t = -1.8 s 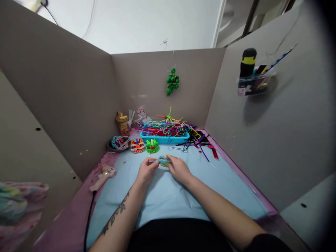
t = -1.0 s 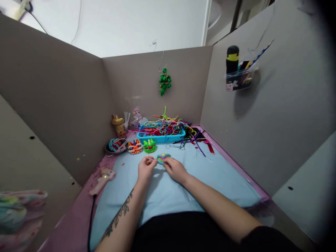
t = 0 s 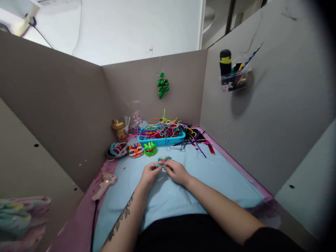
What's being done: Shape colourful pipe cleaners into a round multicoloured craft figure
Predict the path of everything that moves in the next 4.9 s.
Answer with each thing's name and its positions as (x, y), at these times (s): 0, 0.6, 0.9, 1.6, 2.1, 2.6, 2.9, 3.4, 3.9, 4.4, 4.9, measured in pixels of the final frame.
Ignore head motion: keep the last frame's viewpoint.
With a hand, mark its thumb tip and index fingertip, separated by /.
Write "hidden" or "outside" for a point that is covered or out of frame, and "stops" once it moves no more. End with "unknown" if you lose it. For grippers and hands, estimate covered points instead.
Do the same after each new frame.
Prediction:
left hand: (163, 168)/(162, 162) (159, 164)/(159, 162) (164, 168)/(163, 164) (164, 168)/(164, 169) (165, 168)/(166, 164) (162, 168)/(164, 165) (163, 169)/(163, 167) (163, 169)/(164, 171) (164, 168)/(165, 165) (160, 167)/(162, 170) (162, 168)/(163, 166)

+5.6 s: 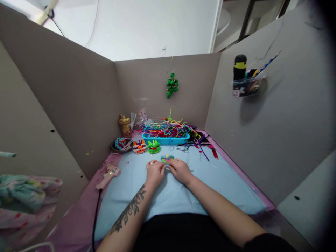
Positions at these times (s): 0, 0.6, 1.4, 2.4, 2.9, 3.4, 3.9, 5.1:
short coiled blue pipe cleaner: (166, 165) (166, 165) (166, 164) (162, 163) (161, 162) (161, 162) (158, 162) (169, 164)
thin metal rod: (191, 170) hidden hidden hidden hidden hidden (191, 158) (197, 159)
left hand: (165, 166)/(166, 168) (165, 166)/(166, 168) (166, 166)/(167, 165) (167, 165)/(167, 162) (166, 163)/(165, 162) (164, 162)/(164, 161) (164, 162)/(163, 162) (168, 166)/(169, 163)
right hand: (169, 166)/(168, 166) (169, 166)/(169, 166) (170, 165)/(168, 165) (170, 165)/(167, 163) (169, 164)/(168, 164) (171, 163)/(170, 163) (194, 156)/(193, 156) (172, 164)/(172, 161)

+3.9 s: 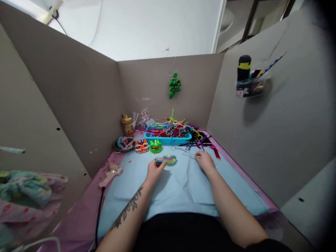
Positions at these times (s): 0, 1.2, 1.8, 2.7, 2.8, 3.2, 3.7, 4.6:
short coiled blue pipe cleaner: (160, 161) (171, 163) stops
right hand: (196, 156)/(195, 156) (174, 164)/(174, 161) (175, 163)/(174, 161) (175, 162)/(176, 161) (175, 163)/(175, 161) (173, 163)/(175, 162) (175, 162)/(176, 160) (175, 162)/(174, 160)

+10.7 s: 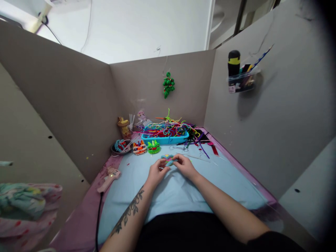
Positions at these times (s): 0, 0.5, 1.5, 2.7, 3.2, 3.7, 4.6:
short coiled blue pipe cleaner: (169, 164) (168, 161) (168, 167) (155, 162) stops
long light blue pipe cleaner: hidden hidden hidden (149, 120) (157, 111) (151, 110) (146, 114)
left hand: (169, 167)/(167, 161) (165, 163)/(165, 162) (166, 170)/(168, 167) (156, 168)/(156, 164) unknown
right hand: (174, 162)/(172, 160) (173, 161)/(173, 159) (171, 156)/(171, 158) (152, 119)/(150, 120) (163, 100)/(161, 100) (154, 105)/(153, 105) (151, 106)/(152, 108)

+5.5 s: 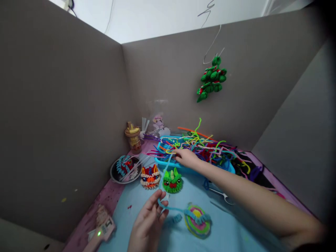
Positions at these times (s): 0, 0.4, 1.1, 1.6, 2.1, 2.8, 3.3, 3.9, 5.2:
long light blue pipe cleaner: (161, 189) (154, 205) (163, 225) (185, 237) outside outside outside outside outside
thin metal rod: (226, 211) (226, 211) (226, 211) (226, 211) (226, 211) (221, 204) (193, 237) hidden hidden
left hand: (153, 206)/(158, 193) (128, 215)/(137, 194) outside/(139, 232) (148, 251)/(151, 243) outside/(192, 246) (197, 251)/(197, 251) (188, 243)/(187, 245) (197, 250)/(194, 251) (200, 251)/(198, 251)
right hand: (176, 157)/(171, 154) (181, 140)/(176, 135) (202, 232)/(200, 229) (224, 233)/(222, 237) outside (227, 211)/(223, 205) outside (204, 247)/(197, 243) outside

